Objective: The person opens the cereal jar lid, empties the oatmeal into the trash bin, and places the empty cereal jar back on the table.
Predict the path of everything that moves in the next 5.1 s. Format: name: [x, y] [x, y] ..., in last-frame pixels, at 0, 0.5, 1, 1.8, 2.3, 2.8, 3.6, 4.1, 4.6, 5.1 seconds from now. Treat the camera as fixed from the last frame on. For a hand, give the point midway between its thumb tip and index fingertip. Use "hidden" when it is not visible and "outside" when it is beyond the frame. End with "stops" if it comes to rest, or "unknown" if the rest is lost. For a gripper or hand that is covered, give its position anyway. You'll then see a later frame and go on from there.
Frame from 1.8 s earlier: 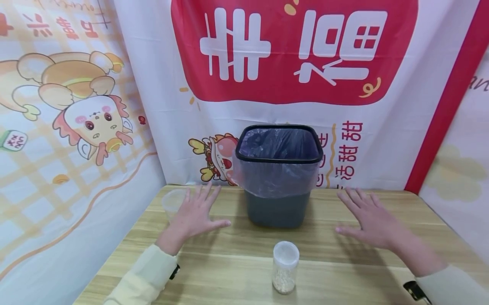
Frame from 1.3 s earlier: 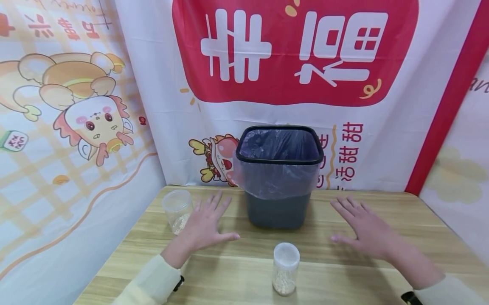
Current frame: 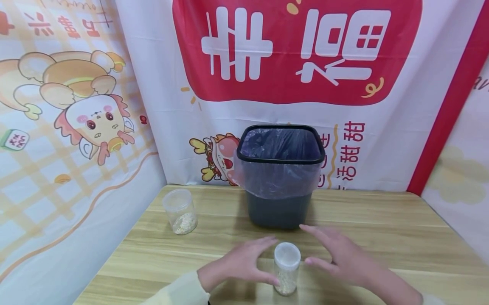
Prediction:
clear plastic cereal jar: [287, 271] [286, 271] [286, 271] [284, 265] [284, 256] [285, 254] [285, 254] [284, 250] stops
round translucent jar lid: [287, 253] [287, 253] [287, 254] [292, 246] [298, 239] [301, 238] [301, 237] stops
left hand: [275, 258] [286, 272] [287, 274] [287, 266] [286, 259] [284, 258] [283, 261] [284, 255] stops
right hand: [298, 243] [289, 252] [283, 254] [281, 246] [289, 235] stops

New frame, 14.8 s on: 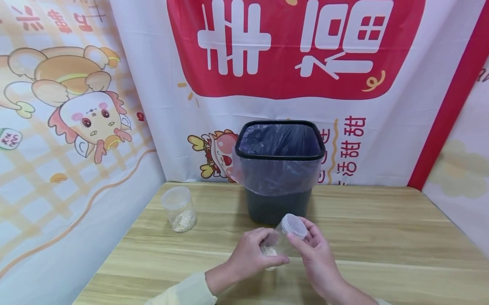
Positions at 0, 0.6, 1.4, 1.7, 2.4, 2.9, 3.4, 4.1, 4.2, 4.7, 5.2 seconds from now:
clear plastic cereal jar: [279, 241] [279, 240] [280, 240] [280, 241] [280, 242] [279, 243] [277, 246] [276, 249] stops
round translucent jar lid: [294, 226] [304, 217] [316, 215] [321, 214] [330, 214] [330, 217] [333, 217] [336, 219] [335, 219] hidden hidden
left hand: [280, 249] [279, 249] [278, 249] [277, 248] [277, 249] [277, 251] [275, 253] [275, 256] stops
right hand: [288, 226] [298, 216] [310, 215] [314, 213] [325, 214] [324, 217] [327, 217] [331, 221] [331, 222] [340, 227] [338, 228]

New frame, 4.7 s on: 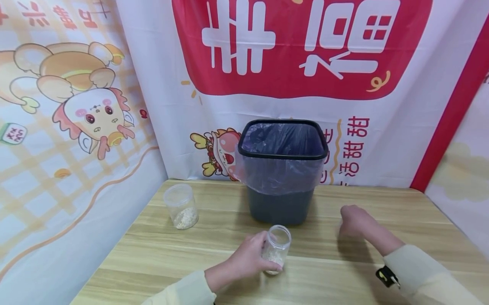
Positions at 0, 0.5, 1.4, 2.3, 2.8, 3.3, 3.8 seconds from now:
left hand: [275, 255] [275, 257] [272, 258] [270, 251] [271, 247] [270, 246] [271, 242]
right hand: [342, 228] [339, 228] [330, 228] [328, 229] [328, 231] [321, 237] [304, 241]

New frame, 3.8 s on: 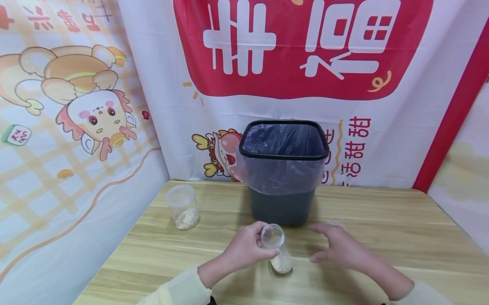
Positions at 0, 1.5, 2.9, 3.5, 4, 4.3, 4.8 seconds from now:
clear plastic cereal jar: [277, 249] [290, 242] [310, 237] [315, 235] [319, 230] [322, 226] [333, 210]
left hand: [273, 242] [280, 239] [263, 196] [261, 158] [262, 151] stops
right hand: [305, 242] [284, 246] [302, 240] [307, 239] [311, 236] [315, 230] [324, 217]

